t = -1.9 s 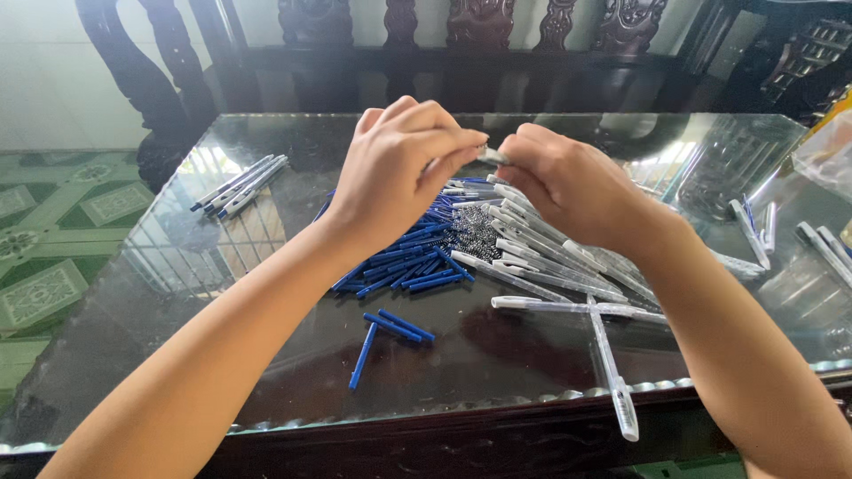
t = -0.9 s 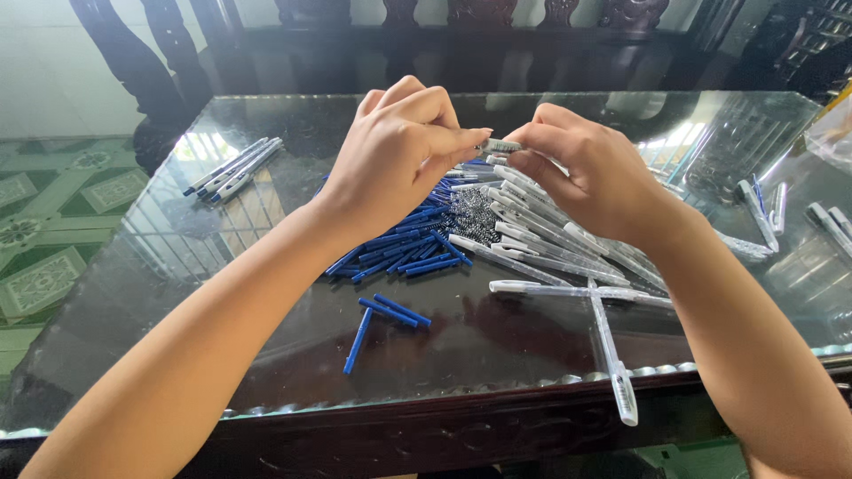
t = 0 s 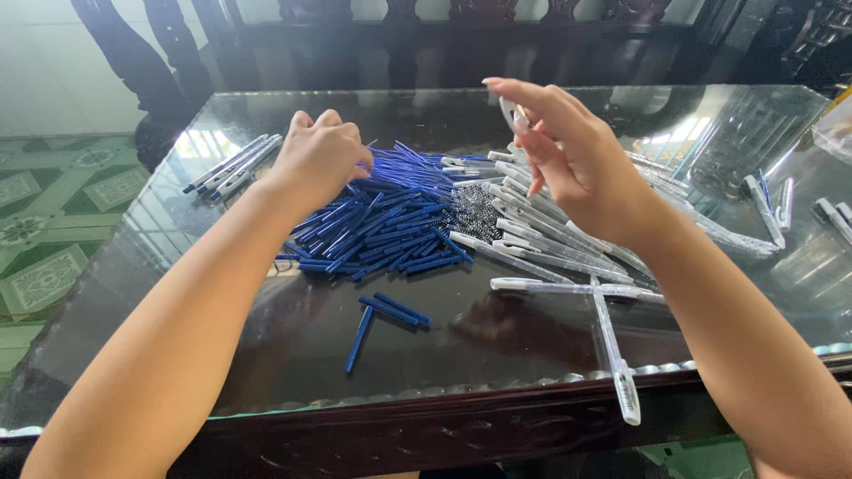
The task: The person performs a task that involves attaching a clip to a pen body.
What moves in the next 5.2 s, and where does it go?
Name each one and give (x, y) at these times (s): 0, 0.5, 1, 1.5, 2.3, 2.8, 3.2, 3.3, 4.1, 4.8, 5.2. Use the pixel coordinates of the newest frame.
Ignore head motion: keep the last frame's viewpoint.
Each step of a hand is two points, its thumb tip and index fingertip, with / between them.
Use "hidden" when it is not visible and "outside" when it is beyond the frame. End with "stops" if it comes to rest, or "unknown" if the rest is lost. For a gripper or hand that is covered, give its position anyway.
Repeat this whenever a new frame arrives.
clear pen barrel with white clip: (520, 125) (516, 151) (521, 165) (523, 170) hidden hidden hidden hidden (522, 192) (473, 184) (500, 168)
thin blue ink refill: hidden (360, 156) (422, 159) (430, 160) (440, 172) hidden hidden hidden hidden hidden hidden
blue plastic pen tube: hidden hidden hidden hidden hidden (378, 214) (425, 185) (429, 182) (443, 171) hidden hidden
left hand: (363, 179)/(369, 172) (348, 160)/(350, 156) (379, 160)/(385, 156) (375, 156)/(380, 153) (425, 175)/(425, 178) (371, 219)/(356, 210) (412, 200)/(400, 194) (415, 199)/(403, 193) (425, 178)/(431, 182) (460, 199)/(476, 192) (459, 190)/(451, 204)
right hand: (525, 138)/(490, 90) (526, 161)/(497, 145) (525, 173)/(496, 160) (522, 182)/(493, 170) (491, 195)/(447, 176) (506, 195)/(455, 189) (509, 186)/(459, 183) (511, 187)/(459, 183) (499, 187)/(462, 174) (490, 192)/(480, 188) (495, 178)/(489, 153)

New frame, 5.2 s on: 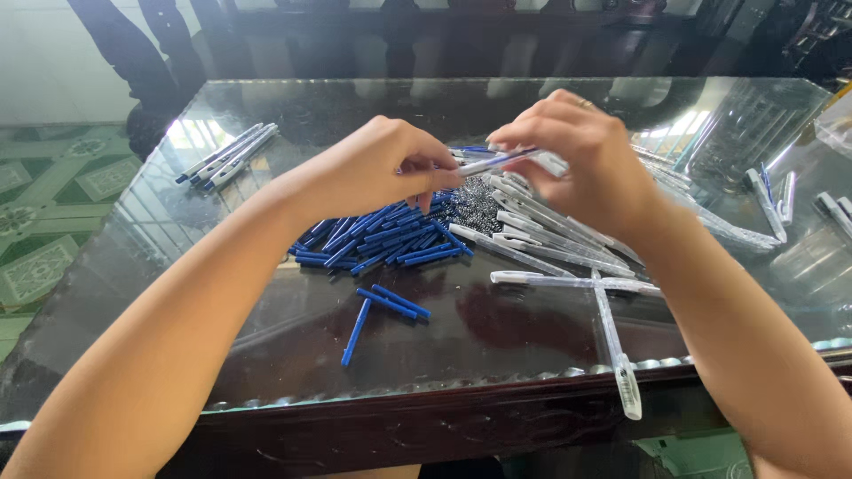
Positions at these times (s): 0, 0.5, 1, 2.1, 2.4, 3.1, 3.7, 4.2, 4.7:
clear pen barrel with white clip: (503, 160) (516, 147) (508, 160) (495, 157) (496, 159) (493, 167) (501, 155) (498, 157) (323, 79)
left hand: (461, 183)/(452, 197) (449, 171)/(458, 165) (458, 180)/(464, 151) (450, 171)/(416, 158) (454, 171)/(418, 161) (461, 156)/(429, 200) (444, 156)/(447, 173) (450, 165)/(437, 162) (293, 91)/(275, 97)
right hand: (498, 170)/(492, 144) (518, 154)/(512, 129) (497, 172)/(495, 147) (497, 171)/(481, 153) (503, 169)/(482, 152) (496, 175)/(474, 158) (502, 170)/(486, 150) (501, 174)/(481, 153) (512, 160)/(501, 118)

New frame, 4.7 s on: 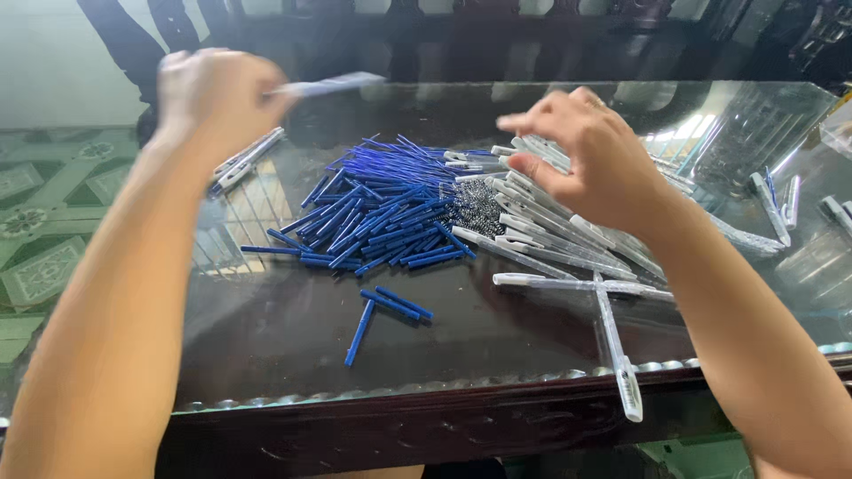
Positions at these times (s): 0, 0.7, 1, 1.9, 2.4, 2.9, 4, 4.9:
clear pen barrel with white clip: (326, 85) (224, 141) stops
clear pen barrel with white clip: (614, 345) (614, 345) (613, 357) (493, 156) (498, 170) (507, 176) (511, 152) (524, 169)
left hand: (298, 96)/(280, 102) (232, 142)/(183, 169) (303, 129)/(287, 120) (466, 203)/(460, 198) (457, 211)/(452, 197) (452, 184)/(461, 176) (389, 178)/(390, 172) (409, 138)/(409, 146)
right hand: (509, 163)/(499, 122) (655, 379)/(606, 368) (618, 375)/(610, 371) (494, 160)/(481, 151) (479, 180)/(479, 165) (503, 183)/(506, 191) (518, 148)/(485, 112) (499, 174)/(470, 159)

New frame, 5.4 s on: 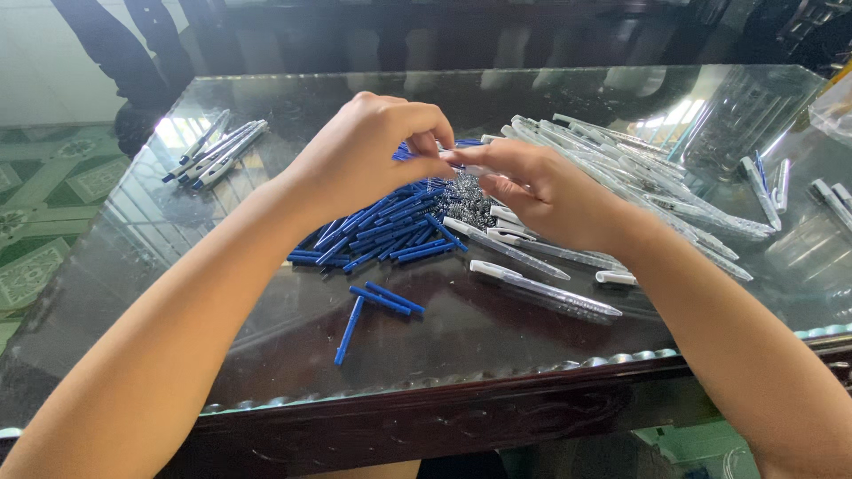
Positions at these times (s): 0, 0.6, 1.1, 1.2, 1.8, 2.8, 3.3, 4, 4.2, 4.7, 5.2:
clear pen barrel with white clip: hidden hidden hidden hidden (495, 176) (504, 160) (501, 164) (181, 135) (190, 144) stops
clear pen barrel with white clip: (546, 289) (546, 289) (546, 289) (546, 289) (546, 289) (546, 289) (546, 289) (546, 289) (544, 287) (533, 247) (519, 223)
blue plastic pen tube: hidden (347, 185) (393, 169) (401, 171) hidden (448, 159) hidden hidden hidden hidden hidden
left hand: (452, 170)/(446, 151) (340, 198)/(328, 188) (383, 177)/(386, 172) (384, 178)/(389, 177) (448, 174)/(449, 179) (448, 168)/(429, 164) (456, 172)/(436, 167) (156, 143)/(138, 157) (174, 143)/(148, 155) (406, 152)/(400, 160) (431, 184)/(425, 180)
right hand: (485, 178)/(449, 149) (491, 177)/(456, 160) (490, 178)/(455, 166) (490, 178)/(453, 166) (472, 186)/(460, 156) (475, 178)/(478, 150) (474, 176)/(474, 150) (499, 294)/(511, 268) (497, 283)/(517, 269) (502, 229)/(513, 241) (497, 216)/(517, 220)

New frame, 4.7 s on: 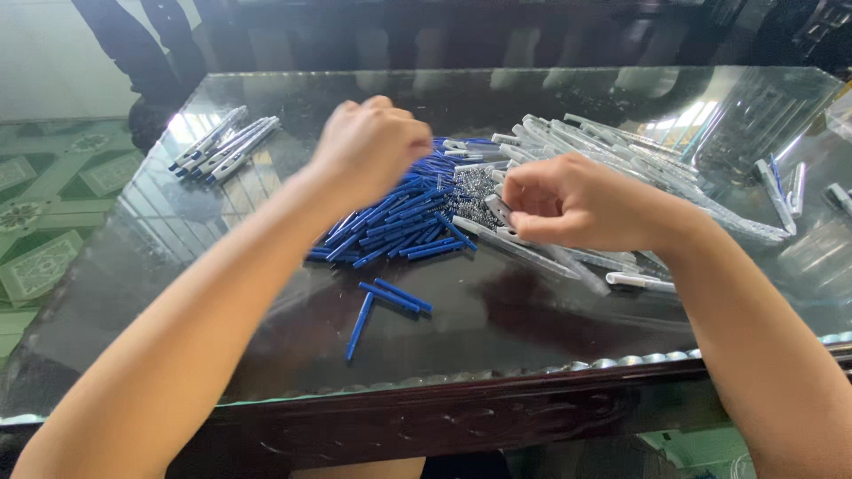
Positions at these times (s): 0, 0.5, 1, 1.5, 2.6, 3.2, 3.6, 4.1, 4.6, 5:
clear pen barrel with white clip: (546, 246) (530, 222) (527, 216) (524, 188) (514, 154) (514, 159) (513, 164) (509, 169) hidden hidden
thin blue ink refill: hidden hidden hidden hidden (422, 167) (431, 138) (446, 143) hidden hidden hidden
left hand: (417, 151)/(411, 159) (441, 184)/(435, 180) (439, 187)/(443, 176) (464, 167)/(467, 163) (394, 163)/(400, 158) (384, 125)/(382, 127) (411, 132)/(411, 138) (411, 159)/(409, 140) (345, 190)/(350, 180) (352, 179)/(358, 170)
right hand: (512, 229)/(523, 242) (508, 216)/(528, 221) (511, 212)/(518, 211) (515, 182)/(516, 196) (521, 150)/(483, 118) (527, 172)/(486, 146) (516, 174)/(478, 147) (530, 183)/(471, 147) (527, 185)/(469, 158) (525, 185)/(467, 163)

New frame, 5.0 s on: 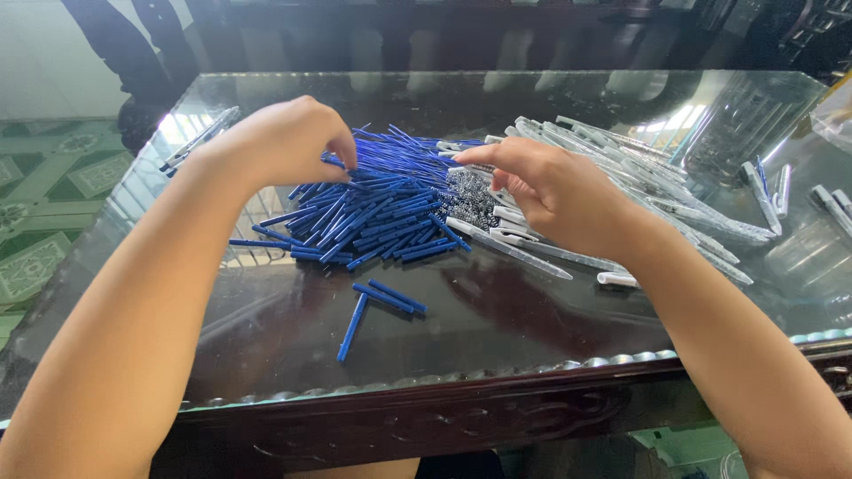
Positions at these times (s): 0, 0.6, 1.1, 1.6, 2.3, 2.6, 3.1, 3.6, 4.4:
clear pen barrel with white clip: hidden hidden (504, 169) (503, 166) (366, 64) (188, 128) (193, 141) stops
clear pen barrel with white clip: (509, 247) (509, 247) (509, 247) (509, 247) (509, 247) (509, 247) (495, 230) (512, 209) (515, 191)
blue plastic pen tube: (353, 169) (420, 168) (451, 162) (448, 161) hidden hidden hidden hidden hidden
left hand: (345, 177)/(352, 169) (400, 179)/(407, 172) (463, 182)/(463, 169) (457, 182)/(419, 181) (330, 83)/(297, 100) (171, 136)/(151, 142) (200, 123)/(163, 139) (451, 205)/(447, 191) (453, 163)/(459, 151)
right hand: (518, 183)/(460, 161) (527, 190)/(455, 167) (486, 182)/(469, 143) (483, 180)/(482, 159) (488, 191)/(486, 124) (476, 242)/(469, 203) (491, 232)/(473, 217) (505, 213)/(487, 191) (512, 199)/(489, 196)

